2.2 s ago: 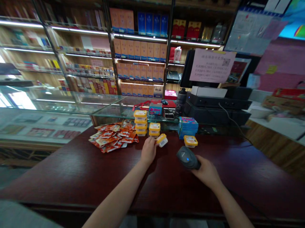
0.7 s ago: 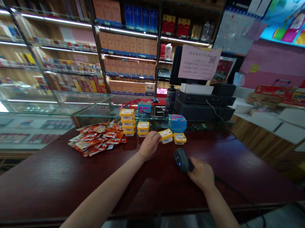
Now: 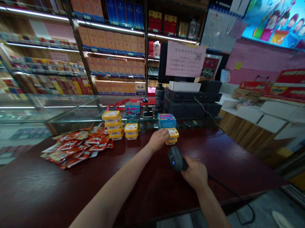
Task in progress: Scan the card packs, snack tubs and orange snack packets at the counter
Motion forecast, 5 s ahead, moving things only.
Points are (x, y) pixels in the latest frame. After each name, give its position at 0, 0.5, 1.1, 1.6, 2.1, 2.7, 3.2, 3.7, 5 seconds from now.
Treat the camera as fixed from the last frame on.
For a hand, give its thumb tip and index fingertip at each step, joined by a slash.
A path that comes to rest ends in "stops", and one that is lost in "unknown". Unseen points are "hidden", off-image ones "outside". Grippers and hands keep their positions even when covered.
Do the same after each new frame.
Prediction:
dark gray barcode scanner: (177, 160) (178, 160) (178, 161) (176, 163) (158, 163) (161, 164) (174, 166) stops
yellow snack tub: (131, 128) (131, 128) (131, 128) (135, 143) (137, 144) (136, 145) (146, 140) (174, 127) (172, 129)
left hand: (168, 139)/(169, 138) (166, 140)/(169, 137) (125, 134)/(129, 133) (129, 146)/(130, 144) (131, 150)/(131, 149) (131, 150)/(131, 149) (138, 144)/(141, 143) (167, 131)/(169, 130) (128, 140)/(130, 140)
right hand: (184, 167)/(182, 161) (184, 167)/(182, 160) (184, 167)/(182, 162) (182, 168)/(179, 163) (157, 174)/(157, 166) (162, 174)/(162, 166) (181, 171)/(178, 165) (183, 171)/(179, 164) (183, 172)/(179, 164)

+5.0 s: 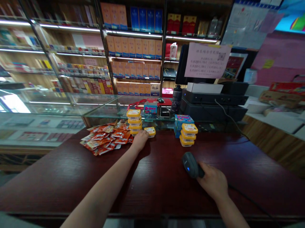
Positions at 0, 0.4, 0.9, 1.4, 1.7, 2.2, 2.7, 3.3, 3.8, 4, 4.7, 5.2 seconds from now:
dark gray barcode scanner: (192, 166) (192, 166) (173, 161) (170, 161) (171, 162) (187, 166) (187, 163) (187, 163) (188, 166) (188, 166) (188, 164) (179, 159)
yellow snack tub: (150, 132) (150, 138) (149, 139) (149, 139) (149, 139) (153, 136) (189, 118) (194, 121) (192, 123) stops
yellow snack tub: (134, 113) (134, 113) (134, 113) (134, 113) (134, 113) (134, 113) (134, 113) (134, 113) (134, 113) (134, 113) (150, 124) (154, 138)
left hand: (146, 136)/(149, 137) (144, 142)/(146, 141) (144, 143)/(145, 142) (144, 144)/(145, 142) (144, 144)/(145, 142) (146, 140)/(149, 137) (181, 122)/(184, 120) (189, 126)/(191, 124) (160, 127)/(163, 122) (134, 120)/(136, 115) (142, 128)/(143, 128) (150, 143)/(150, 143)
right hand: (201, 173)/(197, 166) (199, 173)/(195, 167) (172, 171)/(173, 163) (169, 171)/(170, 162) (172, 172)/(172, 164) (194, 173)/(192, 166) (195, 172)/(193, 165) (196, 172)/(194, 166) (197, 173)/(193, 166) (197, 174)/(193, 167) (195, 172)/(193, 166) (178, 168)/(179, 161)

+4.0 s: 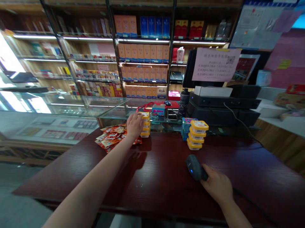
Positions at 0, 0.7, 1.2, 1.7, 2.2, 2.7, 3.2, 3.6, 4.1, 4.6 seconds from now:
dark gray barcode scanner: (196, 168) (196, 166) (187, 160) (183, 163) (190, 163) (193, 166) (193, 164) (193, 163) (194, 166) (193, 166)
yellow snack tub: (144, 116) (159, 125) (162, 138) (163, 140) (165, 142) (167, 142) (174, 136) (177, 131) stops
left hand: (144, 121)/(145, 116) (151, 129)/(152, 129) (158, 143)/(158, 144) (159, 144)/(159, 144) (160, 145)/(161, 146) (163, 147)/(164, 146) (171, 140)/(172, 139) (172, 133)/(174, 134) (148, 130)/(150, 126) (143, 125)/(146, 123)
right hand: (205, 176)/(201, 169) (203, 175)/(201, 168) (186, 169)/(187, 162) (182, 171)/(183, 164) (196, 170)/(194, 164) (199, 172)/(196, 165) stops

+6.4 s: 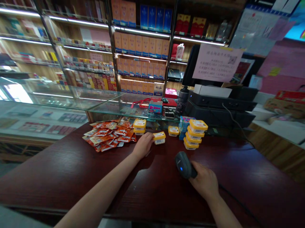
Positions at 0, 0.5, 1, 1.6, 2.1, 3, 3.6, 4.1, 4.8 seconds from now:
dark gray barcode scanner: (185, 165) (187, 165) (186, 164) (187, 164) (187, 164) (186, 165) (182, 164) (171, 160) (175, 162)
yellow snack tub: (159, 138) (175, 124) (175, 126) stops
yellow snack tub: (140, 124) (140, 124) (140, 124) (140, 124) (140, 124) (140, 124) (148, 137) stops
left hand: (154, 140)/(156, 139) (169, 127)/(172, 128) (174, 136)/(170, 126) (175, 136)/(170, 126) unknown
right hand: (193, 173)/(189, 166) (195, 172)/(191, 165) (195, 173)/(190, 165) (195, 172)/(191, 165) (195, 172)/(190, 165) (194, 172)/(190, 166) (188, 172)/(185, 165) (166, 171)/(168, 161) (176, 171)/(176, 164)

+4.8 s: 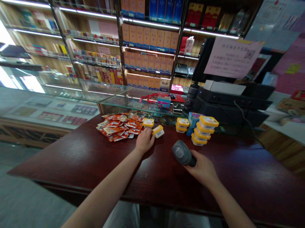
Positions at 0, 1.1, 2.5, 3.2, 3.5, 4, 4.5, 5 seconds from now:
dark gray barcode scanner: (183, 154) (193, 156) (194, 159) (184, 148) (177, 145) (177, 145) (190, 152) (188, 154)
yellow snack tub: (158, 131) (185, 116) stops
yellow snack tub: (148, 123) (148, 123) (150, 124) (158, 127) (158, 127) (159, 127) (167, 132) (176, 113)
left hand: (154, 135)/(154, 134) (179, 118)/(182, 116) (146, 126)/(149, 126) (153, 130)/(153, 129) (154, 131)/(154, 129) (154, 131)/(154, 129) (160, 135)/(163, 134) (169, 117)/(172, 114)
right hand: (185, 162)/(185, 156) (201, 164)/(196, 157) (201, 165)/(197, 158) (181, 157)/(180, 150) (173, 154)/(175, 146) (175, 153)/(175, 147) (195, 160)/(193, 155) (195, 162)/(192, 155)

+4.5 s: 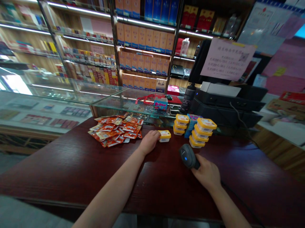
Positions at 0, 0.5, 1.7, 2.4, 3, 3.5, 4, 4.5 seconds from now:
dark gray barcode scanner: (189, 156) (187, 158) (188, 159) (188, 160) (189, 160) (186, 160) (175, 149) (174, 148)
yellow snack tub: (164, 136) (174, 116) (184, 114) stops
orange snack packet: hidden hidden hidden hidden (150, 131) (155, 135) (149, 134) (151, 134)
left hand: (157, 138)/(161, 137) (167, 120)/(170, 117) (144, 131)/(148, 127) (126, 129)/(130, 129) (141, 130)/(143, 133) (154, 137)/(151, 136) (151, 139)/(147, 140) (151, 140)/(147, 141)
right hand: (194, 165)/(192, 159) (195, 167)/(191, 159) (196, 167)/(193, 159) (196, 167)/(192, 160) (196, 167)/(193, 159) (193, 168)/(190, 160) (168, 158)/(172, 157) (166, 156)/(170, 159)

